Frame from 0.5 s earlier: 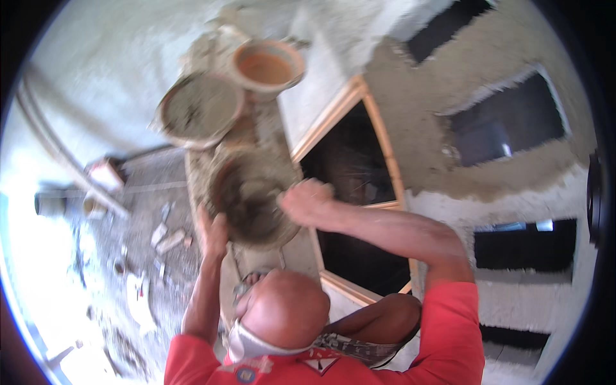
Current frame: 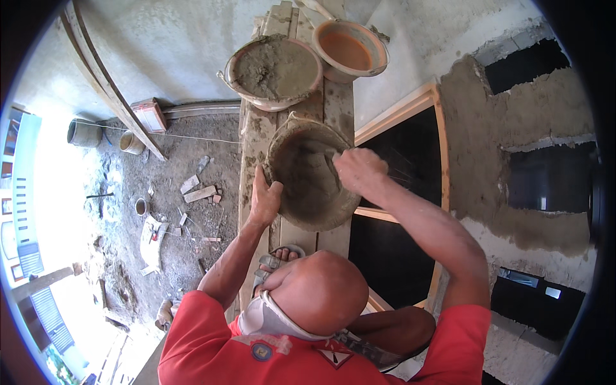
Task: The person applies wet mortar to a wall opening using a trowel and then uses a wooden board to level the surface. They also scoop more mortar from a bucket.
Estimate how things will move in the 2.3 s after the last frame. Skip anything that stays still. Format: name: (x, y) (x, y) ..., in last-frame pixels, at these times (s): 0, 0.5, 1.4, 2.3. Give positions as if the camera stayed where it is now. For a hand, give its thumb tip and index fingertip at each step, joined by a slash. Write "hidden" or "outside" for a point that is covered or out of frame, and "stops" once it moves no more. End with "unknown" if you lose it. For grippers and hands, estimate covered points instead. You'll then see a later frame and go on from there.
metal mortar trowel: (327, 167) (332, 185) (330, 182) (330, 170)
right hand: (350, 173)/(352, 173) (352, 202)/(352, 198) (350, 198)/(353, 193) (353, 188)/(354, 186)

